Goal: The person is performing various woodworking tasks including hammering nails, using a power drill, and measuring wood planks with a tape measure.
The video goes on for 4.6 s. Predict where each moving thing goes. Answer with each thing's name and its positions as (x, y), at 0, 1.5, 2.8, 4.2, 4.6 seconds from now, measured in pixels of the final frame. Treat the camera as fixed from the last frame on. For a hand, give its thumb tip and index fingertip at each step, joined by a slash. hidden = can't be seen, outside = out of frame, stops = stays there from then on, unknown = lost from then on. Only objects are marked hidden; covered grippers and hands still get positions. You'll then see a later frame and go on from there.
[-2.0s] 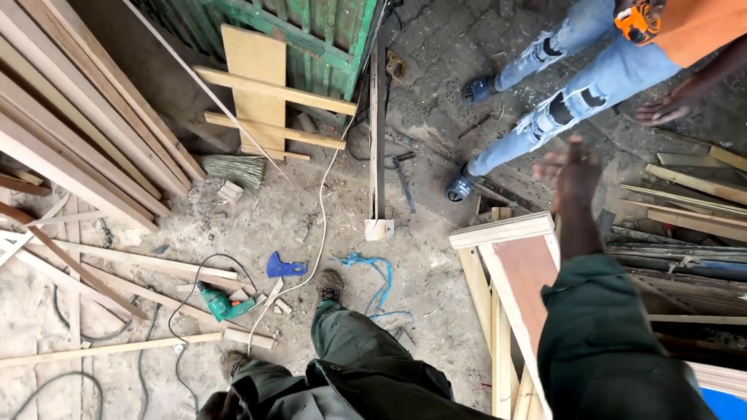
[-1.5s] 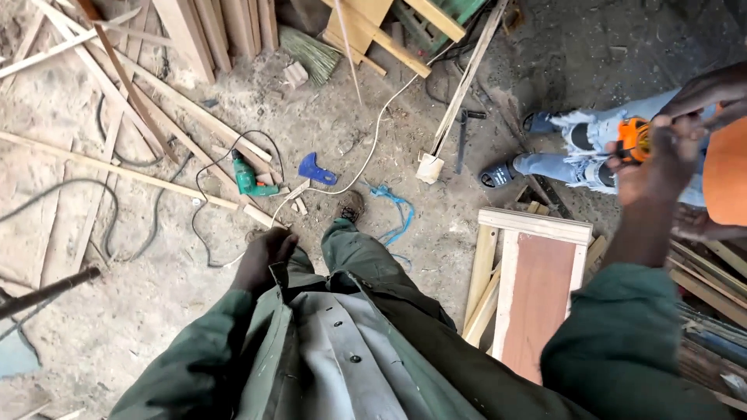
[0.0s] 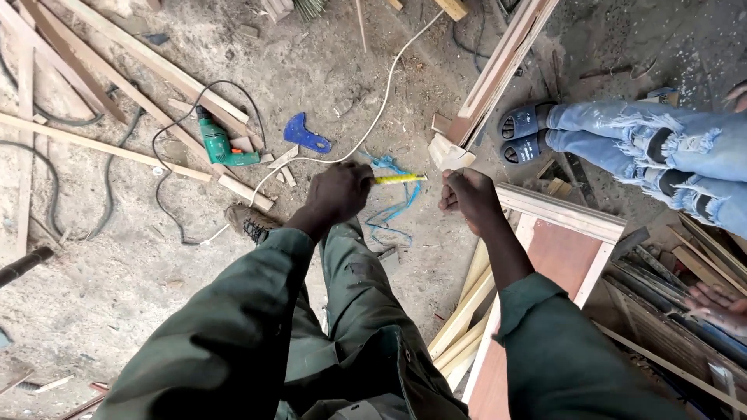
orange and black tape measure: (369, 181) (398, 149) outside outside outside
left hand: (369, 180)/(374, 179) (390, 153)/(395, 155) outside outside outside
right hand: (446, 175)/(444, 186) (448, 159)/(461, 162) outside outside outside

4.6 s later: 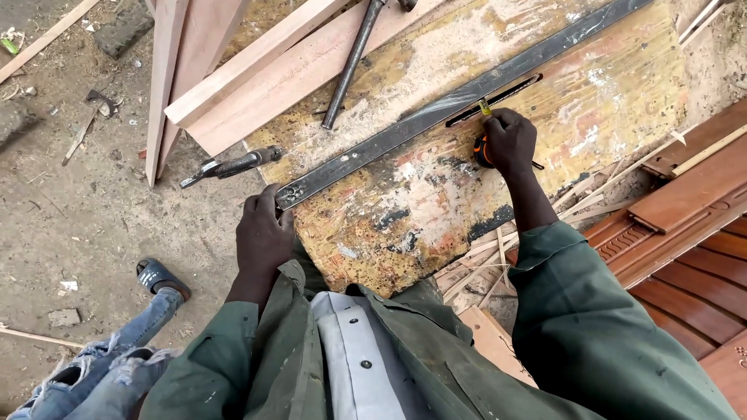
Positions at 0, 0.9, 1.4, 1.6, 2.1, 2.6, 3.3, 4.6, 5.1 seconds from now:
orange and black tape measure: (483, 150) (481, 148) (482, 146) (516, 132) (541, 113) (551, 109) (547, 110) (509, 141) (489, 144)
long flat dark metal bar: (462, 99) (455, 96) (462, 88) (512, 63) (541, 50) (534, 55) (540, 52) (521, 59) (501, 64)
left hand: (288, 213)/(277, 186) (286, 210)/(276, 183) (288, 209)/(275, 184) (297, 210)/(281, 180) (332, 188)/(320, 161) stops
right hand: (491, 117)/(483, 120) (489, 116)/(484, 121) (490, 113)/(485, 118) (520, 100)/(514, 108) (542, 87)/(538, 94) (547, 83)/(540, 89) (547, 80)/(535, 87) (508, 111)/(502, 118) (495, 114)/(489, 120)

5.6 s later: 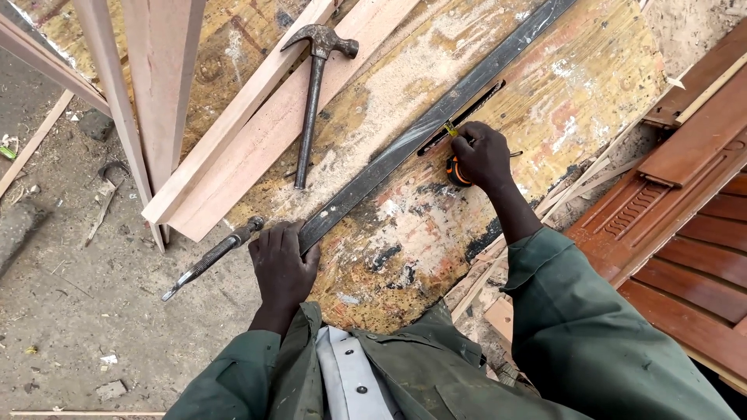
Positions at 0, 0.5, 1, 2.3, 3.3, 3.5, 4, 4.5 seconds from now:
orange and black tape measure: (459, 171) (459, 171) (508, 129) (428, 102) (391, 81) stops
black C-clamp with wing handle: (216, 253) (216, 253) (216, 253) (216, 253) (231, 247) (233, 244) (263, 261) (276, 255)
long flat dark metal bar: (438, 115) (437, 116) (454, 99) (474, 72) (411, 159) (408, 159) (411, 144) (426, 156)
left hand: (315, 240)/(301, 223) (317, 242)/(301, 222) (318, 245)/(303, 224) (311, 242)/(299, 222) (250, 260)/(237, 247) (245, 267)/(243, 257) (270, 288)/(269, 279) (280, 277)/(282, 270)
right hand: (461, 136)/(456, 143) (462, 136)/(457, 142) (508, 100)/(512, 110) (429, 61)/(434, 72) (291, 250)/(340, 204) (295, 248)/(342, 205) (301, 235)/(345, 195) (257, 258)/(288, 237)

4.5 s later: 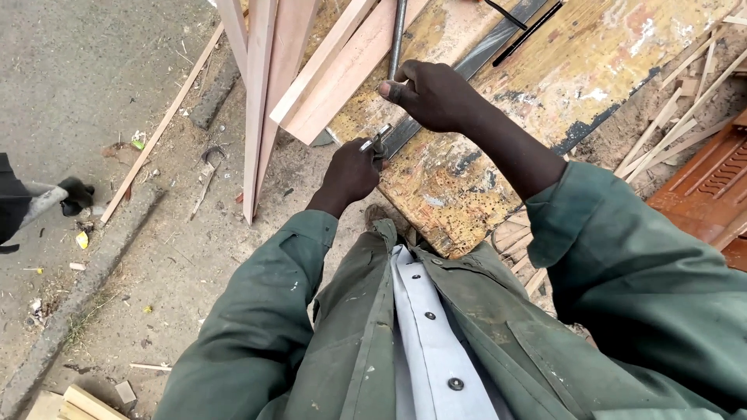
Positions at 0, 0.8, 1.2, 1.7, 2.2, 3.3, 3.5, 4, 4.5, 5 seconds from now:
black C-clamp with wing handle: (376, 147) (376, 154) (364, 151) (373, 149) (379, 151) (374, 155) (374, 155) (360, 171) (349, 173) (371, 157)
left hand: (381, 161)/(382, 156) (371, 163)/(375, 165) (368, 165)/(371, 155) (374, 164)/(373, 166) (377, 164)/(375, 163) (384, 170)/(373, 164) (384, 173)/(372, 163) (374, 173)/(368, 164) (374, 171)/(364, 178) (379, 163)/(364, 162)
right hand: (381, 93)/(399, 93) (358, 130)/(368, 136) (369, 148)/(357, 130) (355, 122)/(360, 132) (352, 125)/(363, 130) (438, 133)/(443, 131) (394, 105)/(393, 81) (354, 164)/(366, 151) (332, 175)/(327, 179) (348, 83)/(356, 85)

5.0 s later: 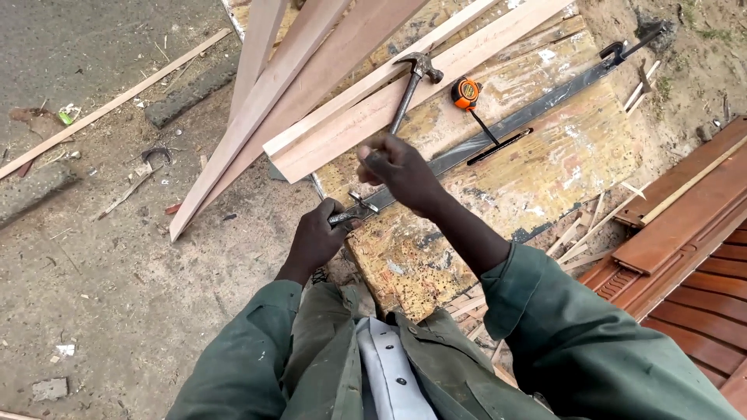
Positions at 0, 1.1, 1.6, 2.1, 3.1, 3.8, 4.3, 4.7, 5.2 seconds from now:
orange and black tape measure: (466, 93) (461, 246) (498, 264) (506, 204) (495, 190) (530, 167) (538, 166) (492, 90) (465, 88)
left hand: (360, 221)/(344, 216) (474, 248)/(468, 250) (436, 246)/(431, 245) (431, 244)/(429, 236) (434, 237)/(430, 234) (438, 230)/(434, 231) (441, 228)/(434, 231) (472, 209)/(458, 217) (610, 92)/(596, 85)
right hand: (364, 147)/(366, 148) (481, 247)/(477, 236) (498, 240)/(503, 250) (514, 176)/(518, 186) (504, 161)/(510, 171) (536, 140)/(535, 147) (545, 134)/(543, 143) (504, 58)/(518, 72) (620, 14)/(612, 23)

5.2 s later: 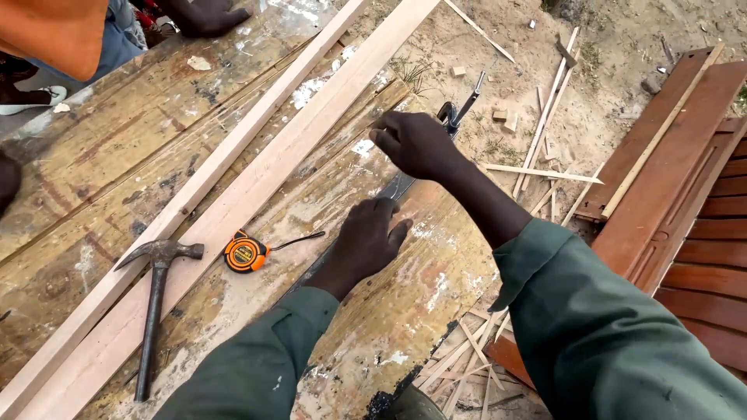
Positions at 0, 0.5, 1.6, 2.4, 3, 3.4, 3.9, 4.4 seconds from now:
black C-clamp with sliding bar handle: (458, 111) (456, 113) (461, 111) (446, 112) (451, 115) (449, 125) (429, 169) (401, 229)
left hand: (409, 222)/(394, 212) (466, 128)/(443, 123) (457, 126)/(446, 124) (453, 122)/(448, 114) (463, 125)/(448, 114) (412, 289)/(409, 270) outside outside
right hand: (372, 135)/(377, 139) (482, 92)/(477, 84) (468, 127)/(481, 154) (460, 112)/(465, 111) (437, 93)/(458, 104) (422, 96)/(440, 108) (364, 372)/(366, 360) outside

